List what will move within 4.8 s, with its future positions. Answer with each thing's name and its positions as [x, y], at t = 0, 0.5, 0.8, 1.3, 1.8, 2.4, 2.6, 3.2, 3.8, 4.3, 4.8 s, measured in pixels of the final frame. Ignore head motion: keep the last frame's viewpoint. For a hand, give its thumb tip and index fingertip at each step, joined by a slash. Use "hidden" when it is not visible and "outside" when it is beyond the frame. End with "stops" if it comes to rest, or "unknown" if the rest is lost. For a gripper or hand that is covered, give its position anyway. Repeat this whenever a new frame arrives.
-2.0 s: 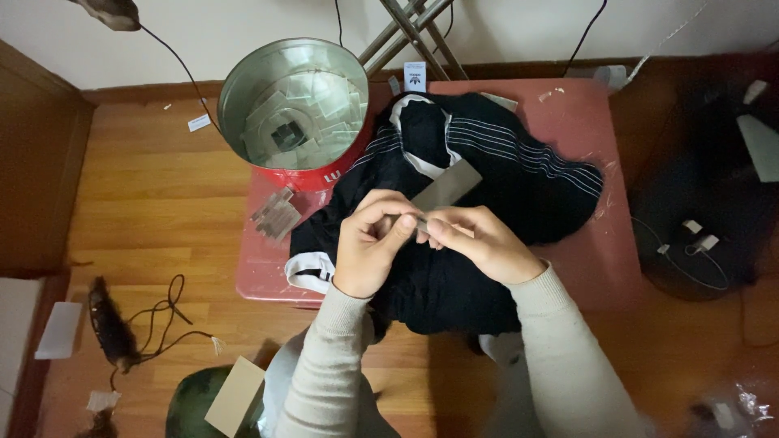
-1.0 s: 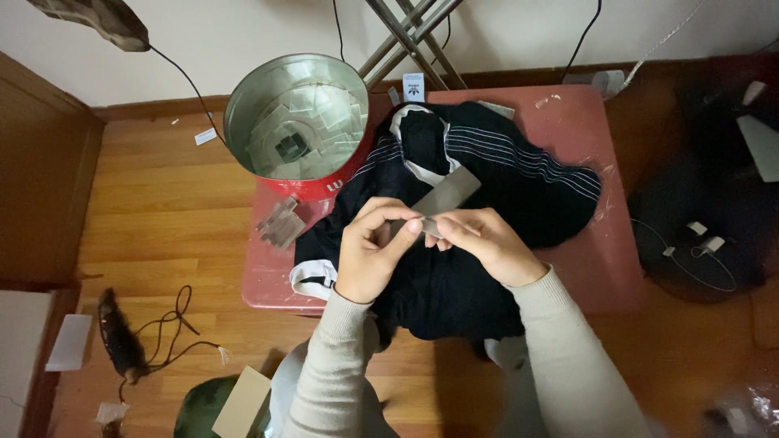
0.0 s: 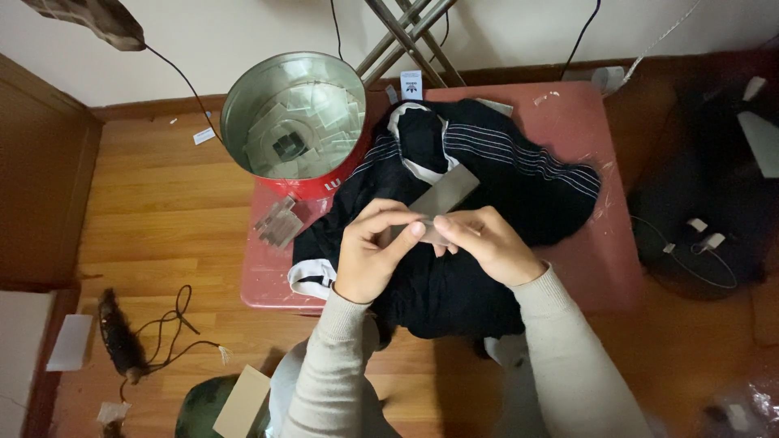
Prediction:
small clear glass square: [433, 231] [435, 221] [438, 218] [434, 222] [436, 227] [420, 220] [452, 198] [467, 192] [450, 217] [441, 226] [452, 200]
left hand: [423, 226]/[423, 218] [424, 222]/[421, 215] [420, 218]/[419, 214] [415, 217]/[416, 213] [413, 216]/[396, 200] [425, 228]/[403, 208] [399, 210]/[402, 207] [425, 246]/[405, 216] [427, 249]/[405, 215] [425, 246]/[397, 215] [421, 255]/[397, 217]
right hand: [437, 221]/[441, 255] [437, 214]/[437, 244] [427, 223]/[432, 237] [451, 205]/[410, 223] [454, 216]/[412, 206] [430, 232]/[418, 207] [435, 210]/[463, 176] [445, 202]/[482, 181] [432, 225]/[462, 208] [421, 230]/[453, 219] [432, 202]/[469, 198]

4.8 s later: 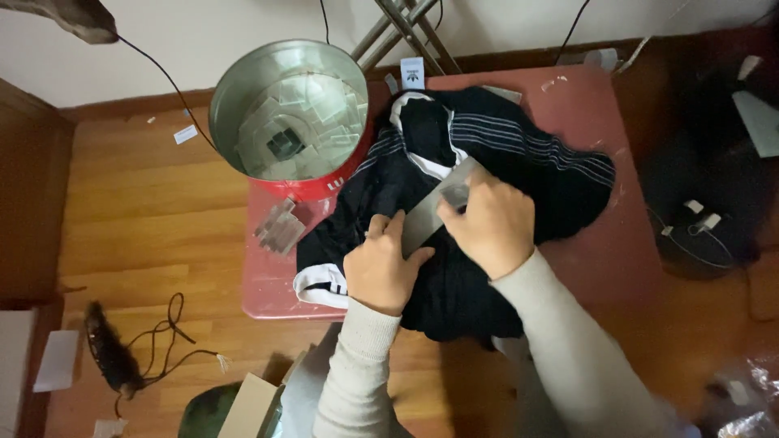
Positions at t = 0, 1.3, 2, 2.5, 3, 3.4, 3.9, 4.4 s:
small clear glass square: [456, 196] [443, 218] [439, 220] [433, 229] [442, 211] [435, 228] [439, 220] [448, 199]
right hand: [437, 199]/[473, 194] [421, 222]/[459, 216] [419, 225]/[456, 215] [411, 235]/[447, 223] [424, 216]/[462, 209] [413, 233]/[453, 228] [415, 224]/[459, 218] [426, 203]/[469, 199]

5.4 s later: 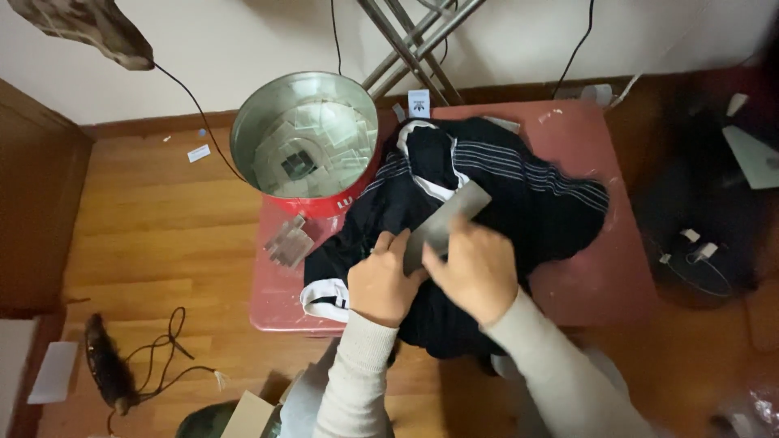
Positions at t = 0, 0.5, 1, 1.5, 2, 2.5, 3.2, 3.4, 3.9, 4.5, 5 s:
small clear glass square: [438, 241] [449, 226] [443, 235] [440, 244] [441, 244] [448, 232] [445, 241] [444, 241] [441, 243] [446, 233] [440, 244]
right hand: [423, 247]/[458, 240] [431, 229]/[467, 229] [423, 239]/[461, 237] [421, 251]/[457, 243] [421, 250]/[458, 245] [430, 234]/[466, 236] [424, 245]/[459, 237] [425, 247]/[458, 237] [419, 246]/[458, 245] [432, 239]/[470, 230] [422, 248]/[461, 239]

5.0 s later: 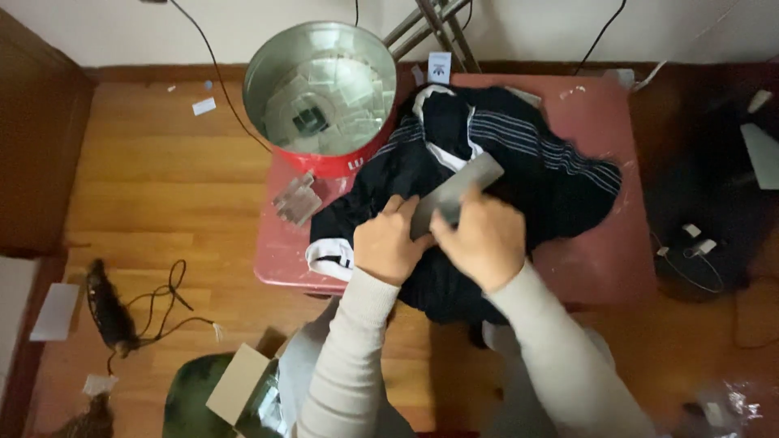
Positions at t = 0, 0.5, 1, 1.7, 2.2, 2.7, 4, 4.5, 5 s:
small clear glass square: [449, 212] [456, 199] [460, 194] [456, 201] [448, 210] [453, 207] [460, 190] [457, 203] [450, 212]
right hand: [431, 214]/[470, 208] [439, 203]/[475, 198] [442, 197]/[478, 195] [439, 203]/[476, 200] [429, 217]/[465, 210] [433, 208]/[470, 208] [442, 194]/[477, 192] [442, 208]/[468, 200] [430, 217]/[461, 209]

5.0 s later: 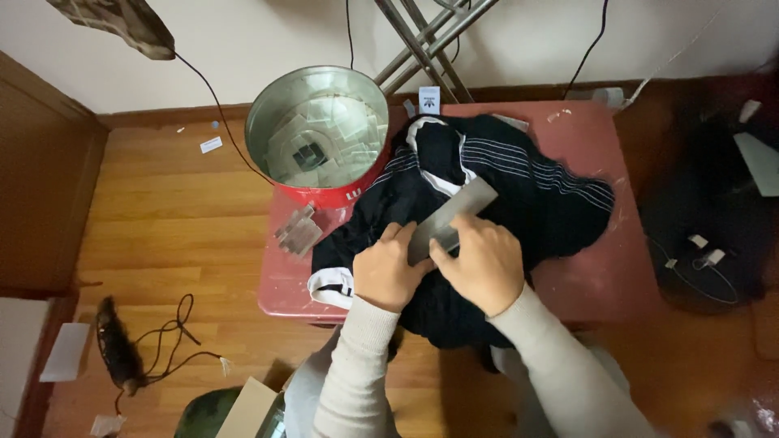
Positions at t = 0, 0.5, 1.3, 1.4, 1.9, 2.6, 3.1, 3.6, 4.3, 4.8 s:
small clear glass square: [447, 236] [453, 224] [445, 224] [446, 216] [442, 232] [443, 221] [441, 234] [449, 211] [446, 222] [451, 211]
right hand: [427, 243]/[457, 232] [440, 227]/[462, 223] [432, 228]/[452, 224] [432, 217]/[450, 213] [432, 234]/[449, 233] [430, 223]/[449, 218] [433, 234]/[451, 235] [441, 211]/[455, 202] [438, 222]/[452, 220] [445, 212]/[458, 206]

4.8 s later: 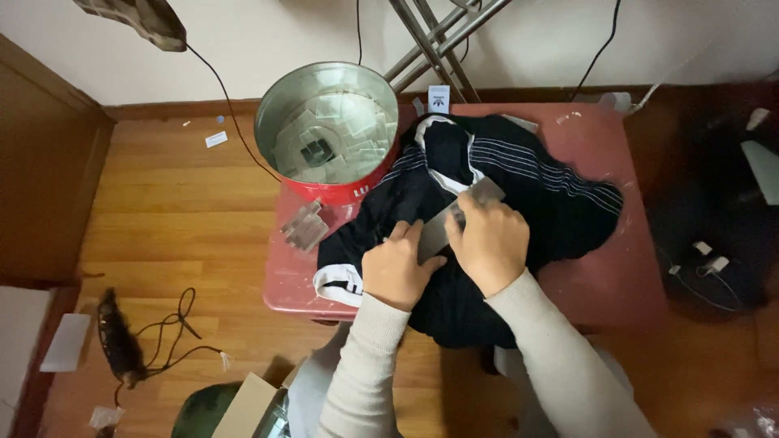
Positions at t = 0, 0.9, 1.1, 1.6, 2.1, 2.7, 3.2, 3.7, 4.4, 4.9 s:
small clear glass square: [458, 214] [458, 218] [455, 223] [474, 204] [472, 214] [456, 224] [456, 236] [466, 228] [447, 203] [456, 213]
left hand: [437, 262]/[417, 225] [435, 264]/[416, 227] [435, 265]/[417, 227] [434, 266]/[414, 228] [435, 235]/[430, 221] [445, 235]/[438, 223] [438, 233]/[437, 230] [451, 244]/[451, 244] [433, 224]/[436, 228] [460, 239]/[452, 229]
right hand: [452, 215]/[465, 209] [451, 216]/[464, 212] [448, 225]/[462, 223] [451, 208]/[468, 202] [483, 202]/[459, 214] [466, 211]/[449, 232] [459, 222]/[446, 246] [467, 213]/[461, 227] [456, 219]/[459, 232] [475, 205]/[465, 209]

